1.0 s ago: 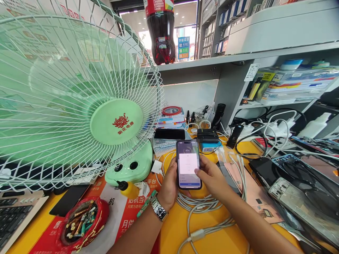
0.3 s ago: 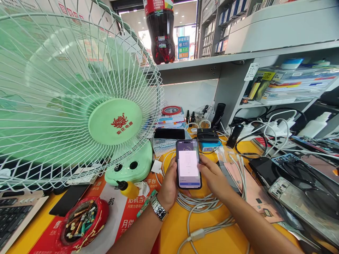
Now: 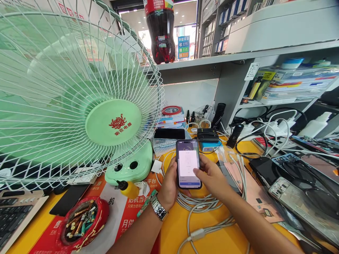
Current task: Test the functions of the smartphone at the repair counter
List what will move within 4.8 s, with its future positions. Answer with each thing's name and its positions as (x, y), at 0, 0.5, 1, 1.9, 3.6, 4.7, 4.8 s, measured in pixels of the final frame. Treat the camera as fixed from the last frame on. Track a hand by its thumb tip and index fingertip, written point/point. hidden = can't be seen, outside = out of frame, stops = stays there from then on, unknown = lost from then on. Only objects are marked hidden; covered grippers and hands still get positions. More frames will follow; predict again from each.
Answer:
smartphone with lit screen: (189, 164) (183, 161) (189, 171) (175, 163) (187, 166) stops
white charging cable: (200, 205) (200, 205) (200, 205) (188, 197) (196, 200) stops
left hand: (177, 161)/(185, 153) (172, 159)/(182, 154) (175, 161)/(195, 160) (163, 155)/(185, 153) (185, 186)/(195, 161) (187, 191)/(195, 158) (189, 191)/(195, 158)
right hand: (193, 169)/(188, 155) (270, 149)/(255, 142) (274, 181)/(264, 177) (188, 199)/(190, 212) (191, 200)/(192, 206) (191, 199)/(193, 208) (191, 199)/(194, 209)

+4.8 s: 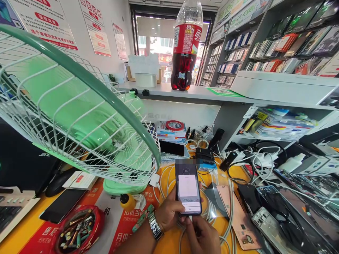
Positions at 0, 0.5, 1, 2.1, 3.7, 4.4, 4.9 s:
white charging cable: (191, 221) (191, 220) (190, 221) (200, 220) (192, 223) stops
left hand: (187, 213)/(194, 180) (185, 209)/(194, 184) (195, 205)/(193, 185) (180, 190)/(190, 185) (182, 192)/(187, 177) (184, 197)/(186, 177) (186, 210)/(184, 172)
right hand: (187, 220)/(187, 228) (189, 219)/(188, 224) (188, 221)/(188, 226) (196, 218)/(197, 211) unknown

